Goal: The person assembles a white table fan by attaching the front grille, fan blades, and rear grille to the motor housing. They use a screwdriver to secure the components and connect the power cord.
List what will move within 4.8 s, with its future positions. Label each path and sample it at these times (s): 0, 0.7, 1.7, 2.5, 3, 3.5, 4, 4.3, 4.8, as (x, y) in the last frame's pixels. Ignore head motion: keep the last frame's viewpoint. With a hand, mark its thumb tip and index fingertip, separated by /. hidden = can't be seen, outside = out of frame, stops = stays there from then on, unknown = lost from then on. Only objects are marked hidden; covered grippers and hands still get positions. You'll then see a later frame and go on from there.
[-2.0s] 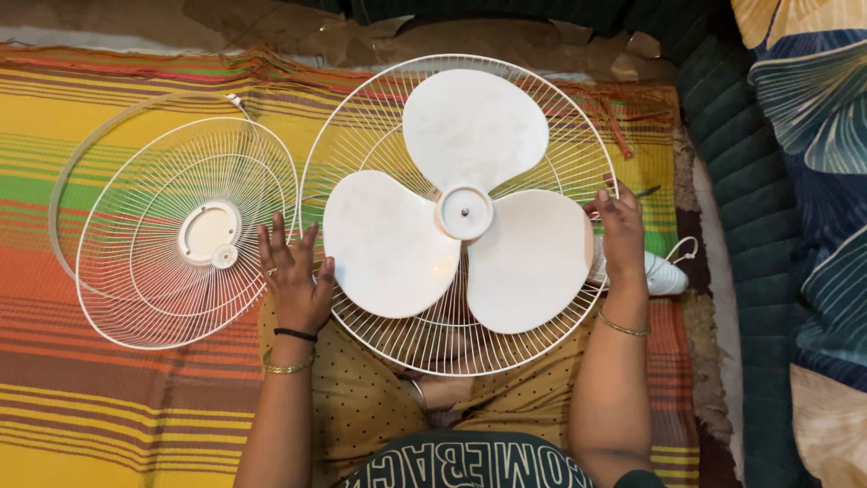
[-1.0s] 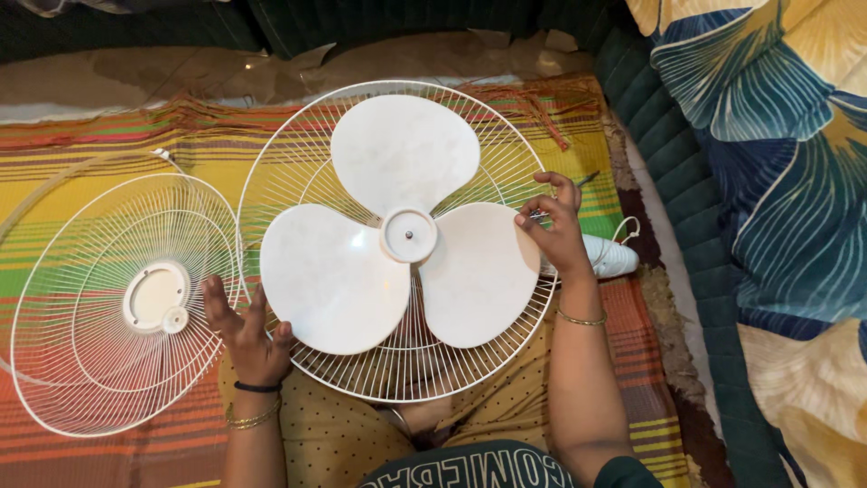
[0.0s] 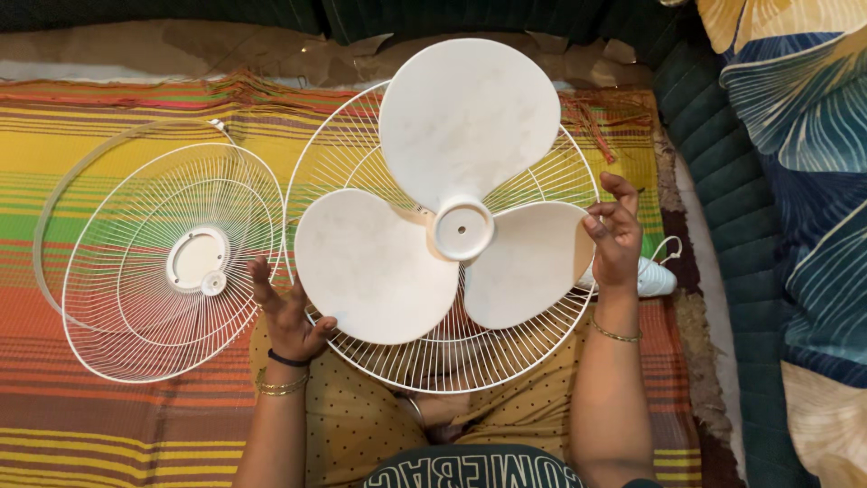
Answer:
white three-blade fan propeller: (462, 230) (447, 231) (116, 242) (183, 282) stops
white wire rear grille: (444, 236) (444, 236) (471, 224) (466, 227) (450, 244) (448, 240) (448, 230) (449, 231) (452, 236)
white perforated round lock nut: hidden hidden (464, 223) (464, 223) (456, 247) (457, 245) (460, 235) (461, 233) (456, 241)
left hand: (336, 319)/(303, 266) (297, 298)/(282, 256) (177, 324)/(175, 313) (440, 263)/(387, 197) (436, 287)/(494, 230) (460, 276)/(486, 224) (470, 265)/(478, 216) (473, 258)/(477, 216) (444, 278)/(488, 224)
right hand: (585, 221)/(587, 220) (588, 220)/(588, 210) (478, 265)/(501, 199) (475, 256)/(500, 201) (505, 232)/(502, 219) stops

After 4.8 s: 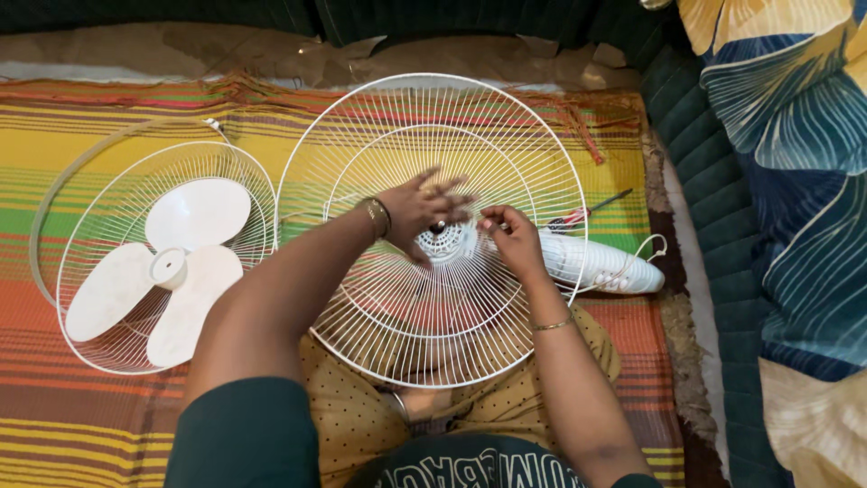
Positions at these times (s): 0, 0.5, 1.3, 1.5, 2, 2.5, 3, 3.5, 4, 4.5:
white wire rear grille: (433, 229) (429, 234) (431, 234) (435, 235) (438, 254) (442, 227) (437, 231) (438, 232) (442, 234) (439, 246)
white perforated round lock nut: (439, 235) (433, 237) (439, 233) (441, 234) (433, 240) (437, 215) (429, 219) (425, 222) (433, 224) (431, 243)
left hand: (427, 271)/(471, 219) (417, 267)/(464, 234) (446, 257)/(456, 204) (452, 250)/(455, 193) (432, 257)/(410, 209) (305, 208)/(306, 192) (303, 215)/(301, 196) (316, 182)/(321, 165) (328, 162)/(321, 148) (304, 191)/(306, 192)
right hand: (486, 224)/(485, 217) (480, 221)/(481, 205) (465, 238)/(476, 204) (436, 271)/(461, 212) (426, 254)/(459, 218) (406, 229)/(452, 193) (410, 241)/(440, 193) (411, 245)/(431, 196) (417, 246)/(437, 199) (413, 261)/(439, 216)

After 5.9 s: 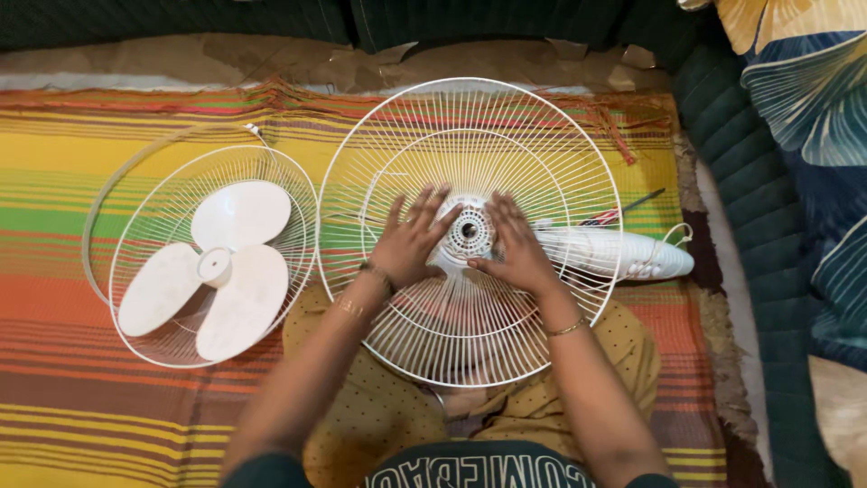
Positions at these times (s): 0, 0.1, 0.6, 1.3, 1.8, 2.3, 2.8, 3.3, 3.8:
white fan motor housing with stand: (587, 251) (587, 251) (587, 251) (570, 195) (571, 201) (579, 195) (595, 243) (594, 252) (568, 232)
left hand: (442, 280)/(457, 203) (440, 278)/(480, 200) (442, 268)/(492, 230) (482, 263)/(483, 211) (474, 262)/(483, 214) (473, 257)/(483, 210) (480, 243)/(480, 205) (408, 247)/(368, 209) (345, 250)/(327, 224)
right hand: (470, 266)/(490, 200) (477, 270)/(513, 194) (469, 275)/(516, 196) (479, 264)/(514, 196) (575, 206)/(597, 189) (599, 225)/(594, 206) (584, 279)/(597, 255) (478, 274)/(504, 208) (429, 249)/(477, 201)

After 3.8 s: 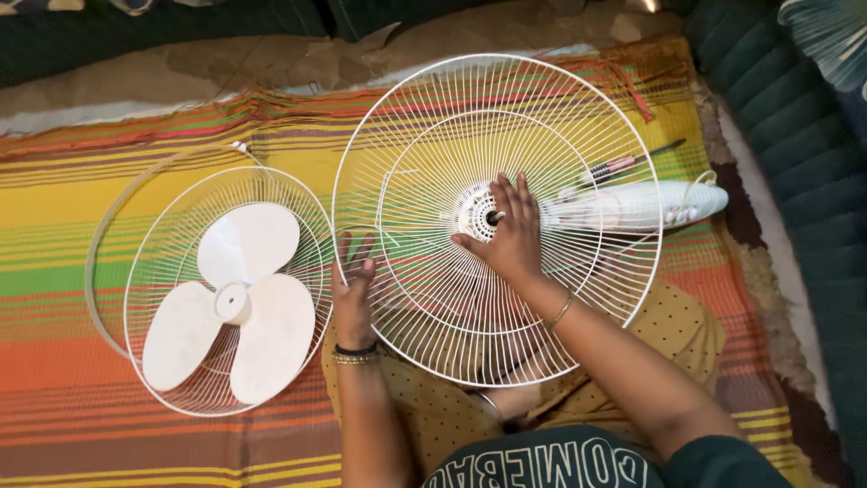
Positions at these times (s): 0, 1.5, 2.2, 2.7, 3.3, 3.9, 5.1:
white wire rear grille: (496, 220) (495, 211) (488, 220) (479, 242) (479, 233) (514, 227) (484, 217)
white perforated round lock nut: (488, 217) (494, 245) (494, 245) (494, 245) (494, 245) (511, 230) (485, 219)
white fan motor housing with stand: (610, 207) (564, 273) (555, 277) stops
left hand: (369, 260)/(345, 235) (356, 235)/(346, 211) (428, 332)/(391, 300) (530, 416)/(553, 401) (301, 364)/(289, 354) (496, 276)/(492, 199) (491, 262)/(488, 183)
right hand: (454, 241)/(497, 183) (720, 336)/(720, 328) (636, 131)/(630, 117) (372, 143)/(376, 113) (332, 310)/(333, 297) (521, 347)/(472, 341) (501, 363)/(493, 361)

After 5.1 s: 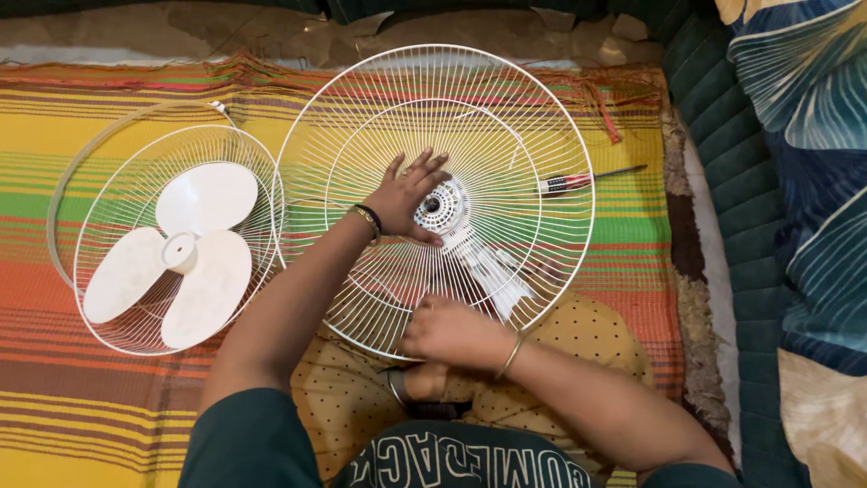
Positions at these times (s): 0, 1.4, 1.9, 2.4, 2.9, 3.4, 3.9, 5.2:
left hand: (438, 250)/(447, 174) (403, 206)/(406, 185) (392, 203)/(405, 200) (395, 205)/(405, 189) (399, 206)/(407, 200) (408, 210)/(411, 193) stops
right hand: (423, 346)/(416, 343) (420, 249)/(432, 185) (414, 249)/(437, 177) (429, 253)/(413, 189) (414, 246)/(436, 181) (423, 257)/(441, 177) (444, 252)/(421, 189) (441, 254)/(432, 182)

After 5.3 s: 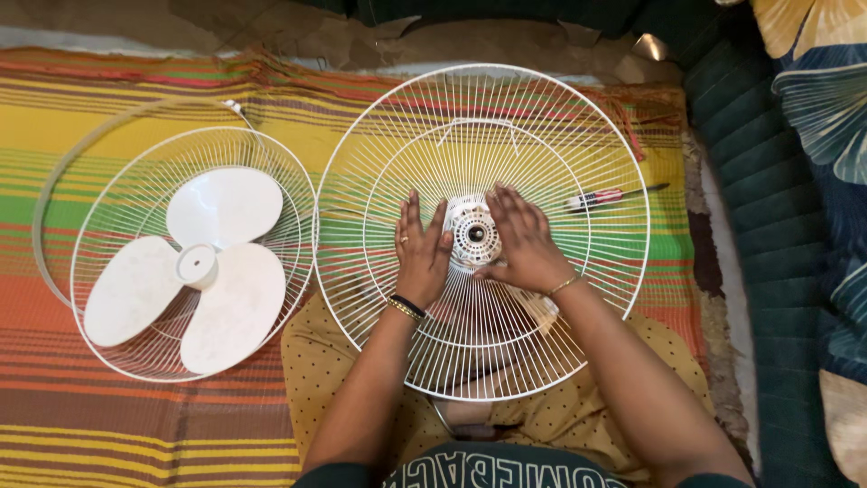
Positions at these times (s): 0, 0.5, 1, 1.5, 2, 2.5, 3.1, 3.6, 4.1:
white perforated round lock nut: (475, 235) (477, 232) (482, 230) (484, 224) (452, 210) (279, 241) (286, 240) stops
left hand: (450, 233)/(443, 201) (465, 243)/(448, 226) (482, 276)/(441, 226) (493, 255)/(449, 193) (472, 240)/(396, 185) (264, 260)/(233, 261) (296, 211)/(340, 198) (267, 270)/(329, 189) (292, 252)/(340, 198)
right hand: (475, 278)/(490, 194) (495, 267)/(481, 201) (511, 212)/(503, 189) (515, 183)/(497, 180) (551, 166)/(534, 158) (632, 166)/(650, 149) (656, 165)/(636, 184) (679, 170)/(648, 171) (736, 184)/(673, 163)

